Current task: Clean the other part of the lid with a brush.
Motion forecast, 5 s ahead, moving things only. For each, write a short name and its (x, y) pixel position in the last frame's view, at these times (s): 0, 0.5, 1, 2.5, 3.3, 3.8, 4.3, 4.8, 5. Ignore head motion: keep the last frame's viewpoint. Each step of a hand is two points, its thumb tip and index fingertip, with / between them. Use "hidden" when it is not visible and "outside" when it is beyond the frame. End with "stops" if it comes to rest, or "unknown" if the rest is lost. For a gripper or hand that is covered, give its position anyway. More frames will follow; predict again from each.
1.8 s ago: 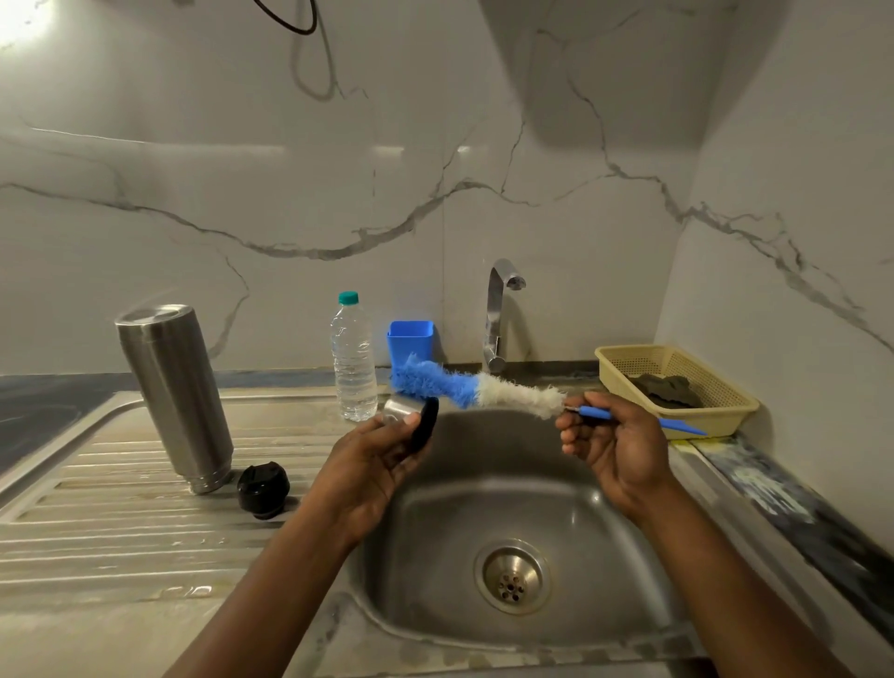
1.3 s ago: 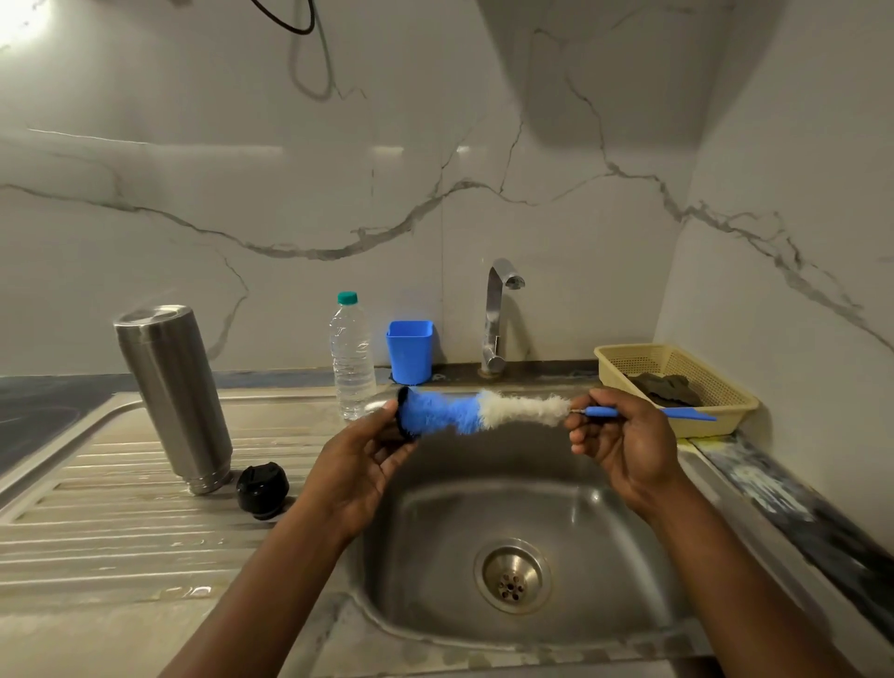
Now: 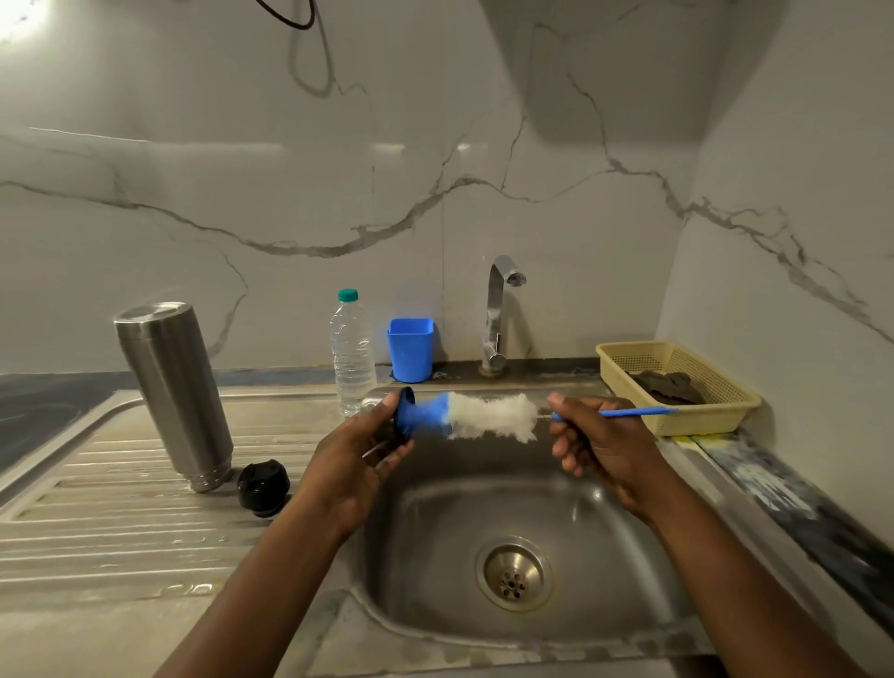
blue and white bottle brush: (503, 415) (506, 410) (505, 413) (510, 408) (522, 403) (512, 408) (506, 408) (523, 408) (519, 408)
left hand: (394, 402)/(396, 403) (394, 397)/(397, 402) (396, 402)/(400, 403) (396, 402)/(403, 406) (404, 413)/(403, 411) (402, 411)/(404, 411) (381, 389)/(389, 405) (392, 402)/(397, 403) (398, 404)/(402, 405)
right hand: (554, 395)/(551, 426) (553, 415)/(547, 416) (555, 388)/(554, 434) (559, 394)/(543, 401) (578, 375)/(557, 390) (566, 378)/(549, 414) (557, 412)/(541, 397) (574, 376)/(560, 402) (565, 387)/(553, 398)

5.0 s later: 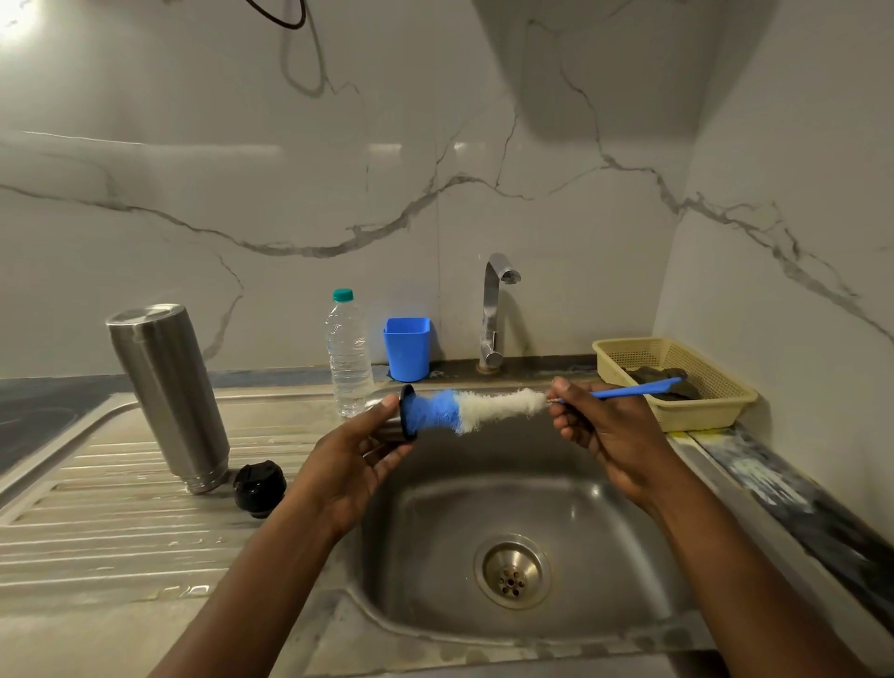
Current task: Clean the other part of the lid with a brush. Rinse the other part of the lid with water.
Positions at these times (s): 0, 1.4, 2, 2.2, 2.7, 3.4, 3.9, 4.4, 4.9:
blue and white bottle brush: (514, 405) (509, 408) (533, 348) (491, 282) (424, 265) (424, 293) (438, 290) stops
steel thermos cup lid: (390, 414) (389, 419) (371, 408) (376, 413) (373, 408) (385, 414) (494, 394) (515, 389) (515, 401)
left hand: (393, 403)/(398, 404) (391, 400)/(391, 404) (369, 390)/(375, 398) (378, 395)/(379, 403) (376, 390)/(376, 396) (392, 400)/(396, 408) (481, 372)/(474, 389) (499, 335)/(499, 337) (487, 350)/(489, 357)
right hand: (560, 384)/(548, 396) (556, 381)/(542, 397) (577, 315)/(564, 335) (516, 236)/(510, 263) (414, 220)/(431, 234) (420, 275)/(419, 271) (467, 417)/(488, 367) (491, 394)/(521, 369) (494, 406)/(519, 380)

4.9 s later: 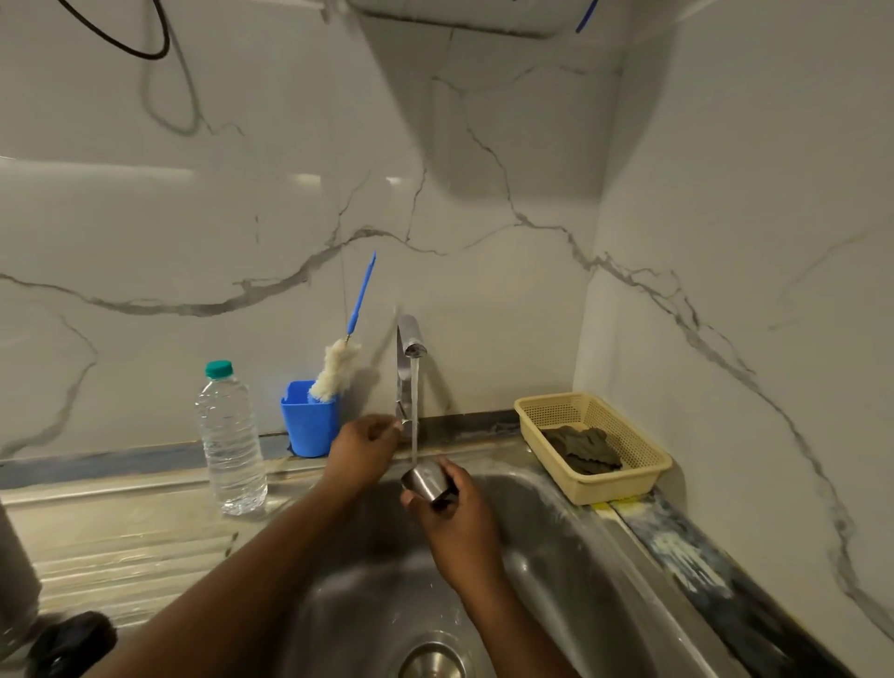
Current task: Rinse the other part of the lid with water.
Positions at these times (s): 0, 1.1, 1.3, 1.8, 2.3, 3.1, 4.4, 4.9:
steel thermos cup lid: (429, 484) (420, 478) (413, 478) (417, 475) (412, 463) (407, 477) (421, 478) (426, 471)
left hand: (398, 423)/(401, 430) (411, 461)/(411, 484) (394, 456)/(403, 479) (401, 461)/(418, 452) (394, 450)/(410, 470) (418, 506)/(409, 472) (369, 440)/(375, 425) (400, 423)/(414, 406)
right hand: (404, 494)/(434, 457) (412, 483)/(432, 447) (405, 495)/(426, 452) (437, 465)/(431, 461) (416, 488)/(418, 472) (439, 466)/(444, 452) (409, 496)/(434, 458) (416, 491)/(440, 451)

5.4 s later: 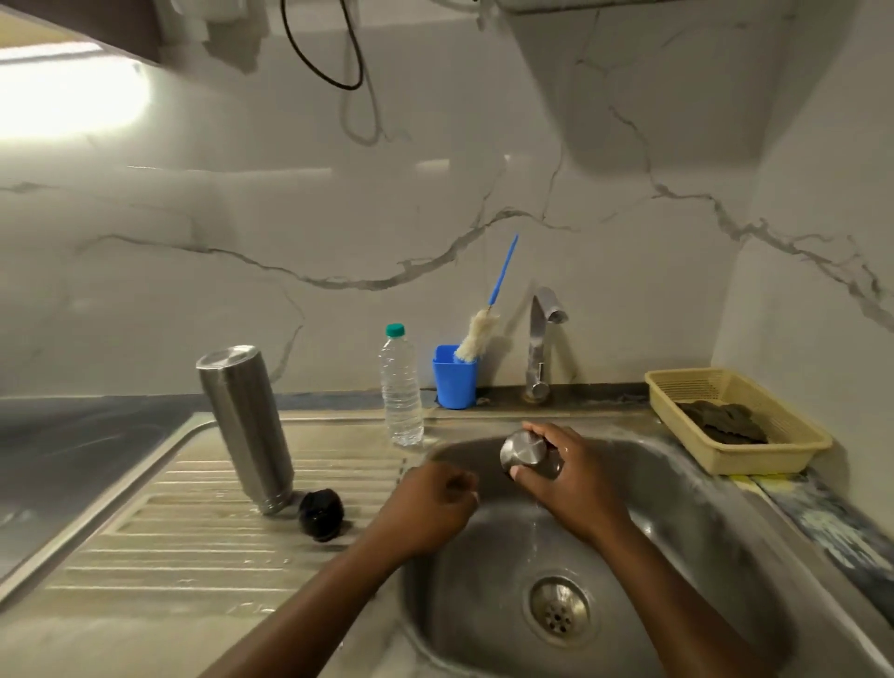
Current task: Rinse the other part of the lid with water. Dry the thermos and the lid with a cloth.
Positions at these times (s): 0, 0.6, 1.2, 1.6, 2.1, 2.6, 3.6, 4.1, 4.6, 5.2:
steel thermos cup lid: (525, 453) (369, 454) (363, 470) stops
steel thermos body: (247, 429) (247, 429) (247, 429) (256, 427) (382, 352) (511, 433) (492, 456) (509, 472) (500, 458) (542, 474)
olive green cloth: (724, 421) (724, 421) (724, 421) (724, 421) (724, 421) (703, 400) (653, 348) (530, 422) (526, 433) (574, 422)
left hand: (472, 493)/(480, 492) (346, 495)/(349, 496) (258, 439)/(199, 411) (284, 420)/(248, 399) (415, 363)/(373, 330) (544, 453)/(512, 407) (513, 454)/(480, 424) (518, 458)/(508, 434) (506, 443)/(508, 425) (565, 498)/(539, 435)
right hand: (511, 471)/(523, 425) (357, 467)/(363, 433) (354, 469)/(368, 435) (343, 440)/(356, 405) (443, 395)/(453, 373) (653, 390)/(646, 378) (686, 327)/(690, 328) (528, 431)/(528, 392) (523, 441)/(519, 396) (566, 412)/(563, 380)

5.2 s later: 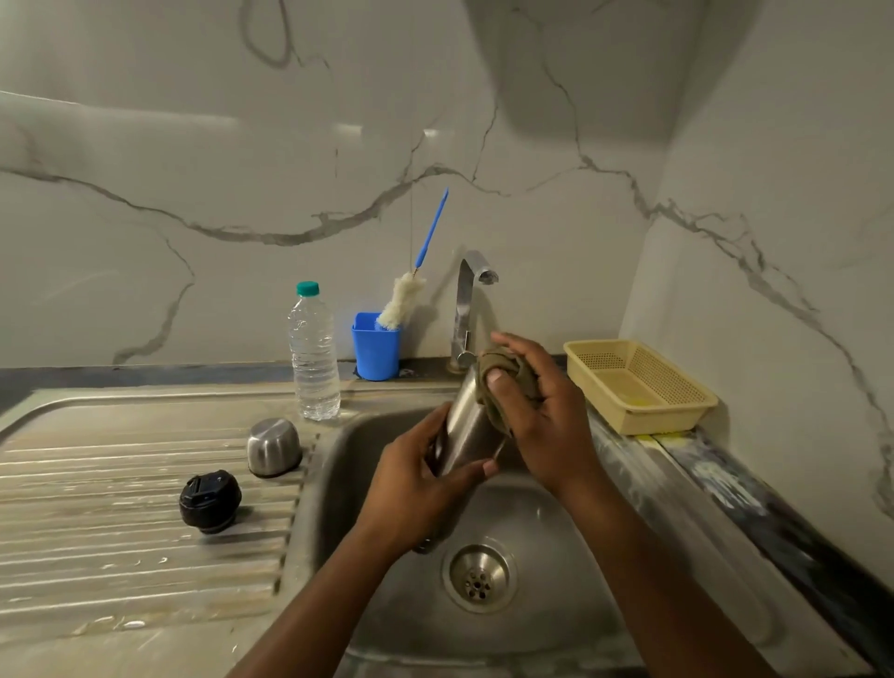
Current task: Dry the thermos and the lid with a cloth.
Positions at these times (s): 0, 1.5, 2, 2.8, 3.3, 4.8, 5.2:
steel thermos body: (468, 440) (430, 429) (368, 391) (371, 394) (360, 394) (362, 392) (415, 414)
olive green cloth: (506, 380) (459, 404) (454, 458) (467, 447) (455, 449) (435, 441) (448, 437)
left hand: (492, 462)/(467, 400) (434, 415)/(436, 395) (356, 378)/(361, 373) (348, 382)/(365, 385) (334, 381)/(357, 383) (340, 381)/(359, 389) (403, 394)/(406, 392)
right hand: (497, 372)/(494, 339) (468, 410)/(452, 372) (467, 458)/(442, 433) (470, 421)/(455, 420) (460, 428)/(450, 397) (441, 441)/(433, 397) (451, 426)/(448, 381)

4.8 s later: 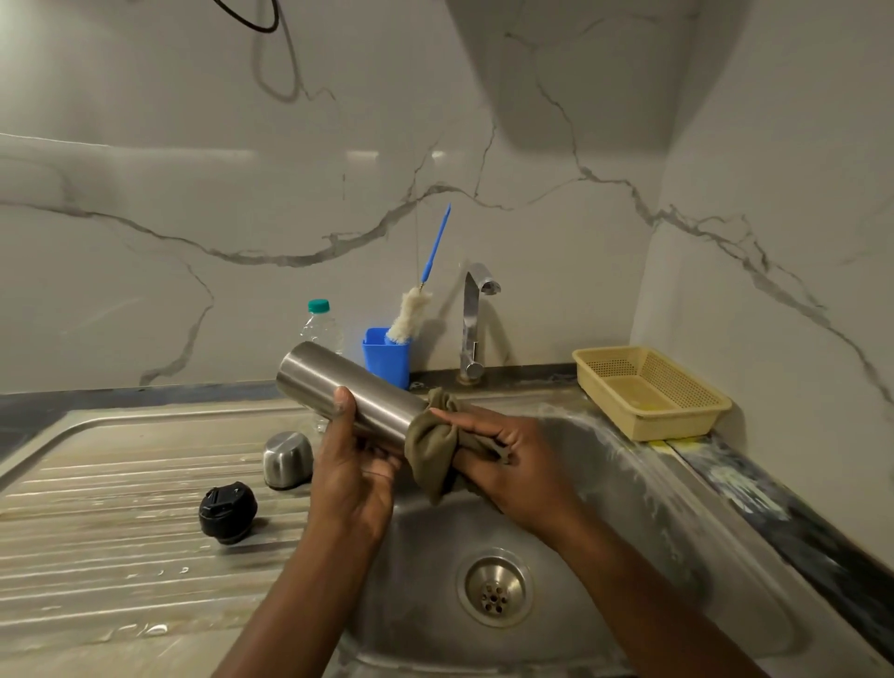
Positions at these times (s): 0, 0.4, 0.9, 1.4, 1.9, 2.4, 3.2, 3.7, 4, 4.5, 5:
steel thermos body: (370, 403) (422, 423) (454, 451) (435, 439) (403, 418) (441, 443) (393, 405) (384, 397) (389, 403) (423, 415) (481, 458)
olive green cloth: (440, 447) (453, 444) (458, 421) (448, 425) (441, 470) (461, 420) (440, 470) (445, 489) (465, 462) (446, 448) (506, 388)
left hand: (348, 392)/(368, 401) (409, 403)/(413, 402) (438, 424)/(448, 409) (409, 407)/(435, 406) (404, 393)/(404, 395) (436, 419)/(435, 394) (383, 395)/(395, 382) (355, 383)/(381, 388) (387, 398)/(390, 396) (419, 410)/(429, 396) (475, 452)/(482, 411)
right hand: (447, 447)/(438, 405) (456, 433)/(452, 389) (462, 420)/(468, 356) (462, 424)/(456, 384) (450, 448)/(441, 415) (464, 418)/(474, 358) (440, 452)/(431, 402) (440, 458)/(424, 454) (463, 439)/(459, 442) (448, 441)/(450, 376) (509, 384)/(512, 342)

